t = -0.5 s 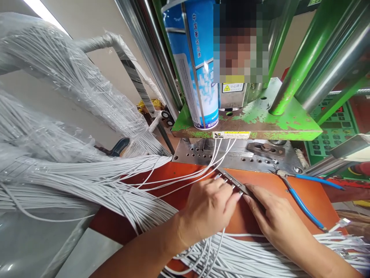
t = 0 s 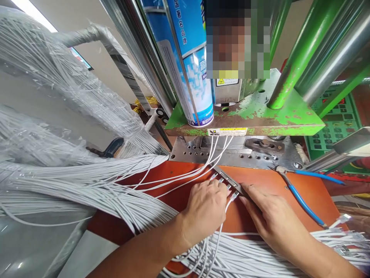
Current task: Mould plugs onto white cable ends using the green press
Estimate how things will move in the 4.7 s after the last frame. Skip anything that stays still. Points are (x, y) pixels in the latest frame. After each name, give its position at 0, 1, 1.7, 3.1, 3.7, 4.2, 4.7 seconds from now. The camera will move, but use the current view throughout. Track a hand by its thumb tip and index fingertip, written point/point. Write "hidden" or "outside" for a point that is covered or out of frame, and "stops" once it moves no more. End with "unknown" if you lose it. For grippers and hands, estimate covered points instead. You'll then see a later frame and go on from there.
slotted metal jig bar: (229, 181) (227, 181) (227, 183) (211, 173) stops
slotted metal jig bar: hidden hidden hidden (241, 154) (243, 166) (245, 178) (245, 178)
bunch of four white cables: (205, 166) (205, 166) (205, 166) (230, 209) outside (247, 257) (175, 203)
bunch of four white cables: (216, 208) (215, 215) (209, 217) hidden outside stops
left hand: (224, 192)/(224, 197) (232, 201)/(229, 206) (222, 179)/(218, 193) (249, 197)/(252, 204) outside (223, 233)/(243, 240) (179, 181)/(189, 173)
right hand: (244, 199)/(239, 195) (241, 197)/(236, 192) (247, 183)/(240, 174) (264, 154)/(261, 156) (264, 190)/(247, 196) unknown

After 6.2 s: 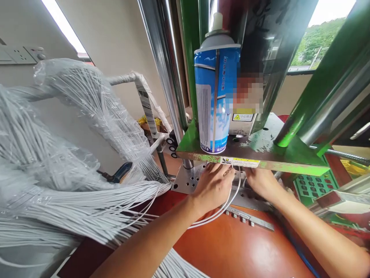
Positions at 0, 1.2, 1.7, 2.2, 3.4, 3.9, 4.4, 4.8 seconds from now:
bunch of four white cables: (229, 189) (225, 198) stops
bunch of four white cables: hidden hidden hidden hidden (196, 268) (221, 267) (268, 263) outside
left hand: (232, 179)/(234, 174) (195, 244)/(196, 211) outside/(152, 271) outside/(153, 267) (244, 214)/(246, 200) (204, 242)/(205, 223) outside/(298, 266) unknown

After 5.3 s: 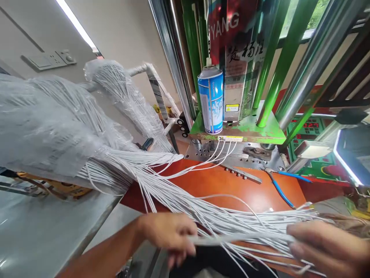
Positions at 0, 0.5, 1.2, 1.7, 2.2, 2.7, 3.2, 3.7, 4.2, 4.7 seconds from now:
bunch of four white cables: (240, 239) (241, 215) (226, 183) (225, 186) (226, 187) (224, 185) (223, 185) (221, 187) (222, 187) (219, 189)
left hand: (207, 251)/(199, 248) (259, 216)/(250, 230) (242, 173)/(237, 179) (241, 179)/(239, 187) (242, 176)/(241, 185) (238, 172)/(234, 180) (230, 167)/(226, 174) (232, 169)/(229, 176) (222, 164)/(221, 171) (225, 167)/(222, 175)

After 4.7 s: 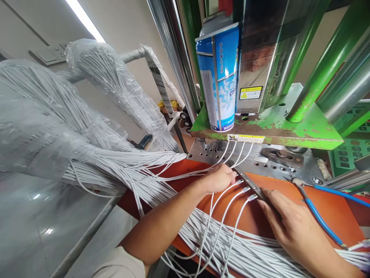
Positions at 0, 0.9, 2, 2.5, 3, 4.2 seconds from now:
slotted metal jig bar: (253, 187) (250, 184) (239, 184) stops
bunch of four white cables: (234, 158) (234, 158) (237, 154) (237, 181) (236, 237) hidden
bunch of four white cables: (227, 205) (231, 207) (233, 209) hidden hidden (237, 212)
left hand: (236, 175)/(232, 184) (243, 188)/(234, 192) (239, 167)/(238, 161) unknown

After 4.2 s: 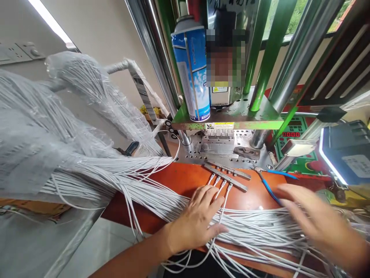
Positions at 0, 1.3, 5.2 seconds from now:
bunch of four white cables: (217, 197) (221, 157) (216, 159)
left hand: (227, 228)/(225, 200) (216, 146)/(220, 140) (221, 219)/(229, 213)

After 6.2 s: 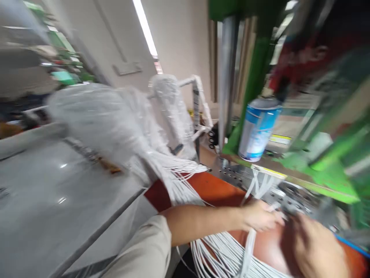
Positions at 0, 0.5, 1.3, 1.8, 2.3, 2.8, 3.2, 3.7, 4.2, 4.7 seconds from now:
slotted metal jig bar: (289, 215) (297, 211) (291, 212) (292, 211) (288, 214) (301, 224) (302, 228) (303, 228) (301, 229) (298, 226)
left hand: (295, 222)/(286, 232) (279, 220)/(271, 223) (279, 224)/(273, 230) (271, 215)/(266, 223) (276, 215)/(269, 224) (271, 210)/(262, 216) (270, 214)/(264, 219) (269, 215)/(263, 221) (261, 200)/(257, 205) (259, 211)/(258, 217)

